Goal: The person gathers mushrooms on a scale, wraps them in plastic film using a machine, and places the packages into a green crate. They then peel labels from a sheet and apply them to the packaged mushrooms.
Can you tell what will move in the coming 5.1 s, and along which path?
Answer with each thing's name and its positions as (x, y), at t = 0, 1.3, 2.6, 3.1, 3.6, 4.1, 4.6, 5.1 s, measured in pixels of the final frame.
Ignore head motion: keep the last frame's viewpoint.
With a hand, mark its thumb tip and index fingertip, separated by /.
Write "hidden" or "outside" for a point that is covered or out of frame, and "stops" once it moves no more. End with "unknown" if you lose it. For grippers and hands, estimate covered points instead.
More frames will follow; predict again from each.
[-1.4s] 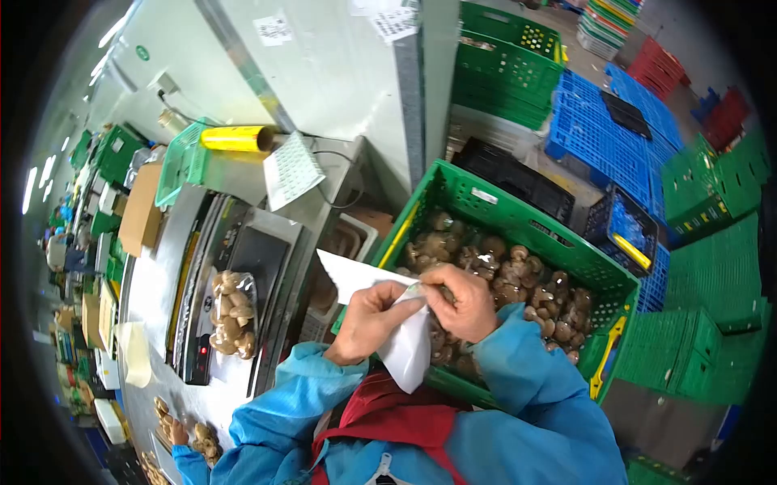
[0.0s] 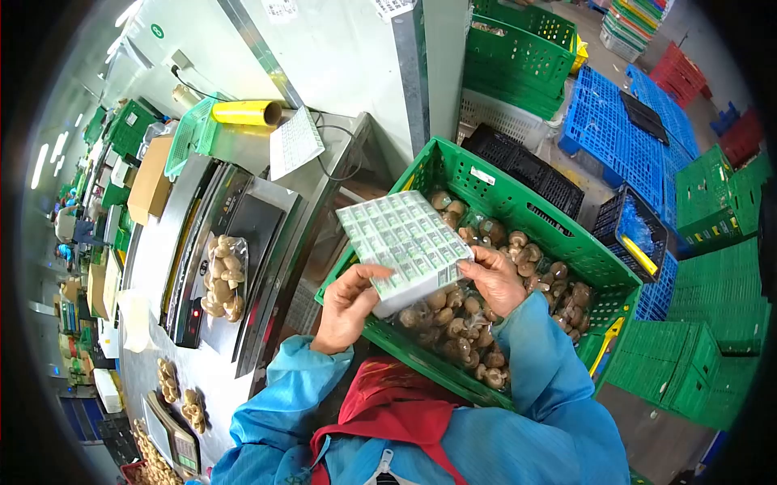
white sheet of green labels: (404, 249) (431, 326) (467, 352) (474, 357) (453, 326) (404, 272) (408, 254) (415, 273)
left hand: (375, 295)/(387, 274) (421, 291)/(418, 288) (453, 316)/(450, 312) (460, 323)/(458, 317) (432, 303)/(432, 296) (408, 339)/(416, 328) (394, 300)/(374, 262) (390, 315)/(382, 286)
right hand: (464, 259)/(453, 261) (471, 310)/(467, 305) (555, 272)/(551, 265) (584, 291)/(577, 288) (539, 289)/(527, 276) (465, 277)/(461, 252) (459, 293)/(454, 272) (470, 305)/(466, 286)

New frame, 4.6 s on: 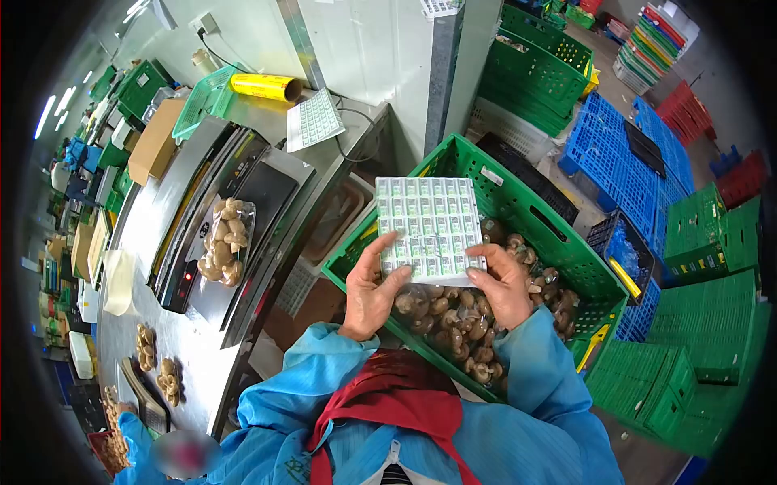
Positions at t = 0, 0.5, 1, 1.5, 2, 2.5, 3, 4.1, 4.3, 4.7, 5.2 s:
white sheet of green labels: (427, 230) (435, 247) (421, 298) (405, 289) (359, 299) (366, 279) (369, 293) (336, 345) (334, 350) (332, 351) (351, 348)
small green sticker labels: hidden hidden hidden hidden hidden hidden (342, 268) (426, 259) (415, 250) (456, 240) hidden
left hand: (410, 273)/(394, 235) (408, 285)/(402, 256) (379, 290)/(378, 281) (366, 291)/(359, 291) (322, 301)/(314, 299) (332, 267)/(333, 265) (346, 278)/(346, 279) (312, 330)/(311, 313) (311, 340)/(308, 321) (309, 338)/(304, 321) (329, 332)/(325, 314)
right hand: (471, 273)/(468, 253) (482, 282)/(480, 265) (518, 278)/(520, 263) (511, 256)/(529, 240) (450, 214)/(471, 201) (407, 261)/(391, 240) (383, 251)/(375, 233) (423, 249)/(424, 248) (410, 239)/(415, 240) (445, 231)/(445, 236) (456, 266)/(465, 254)

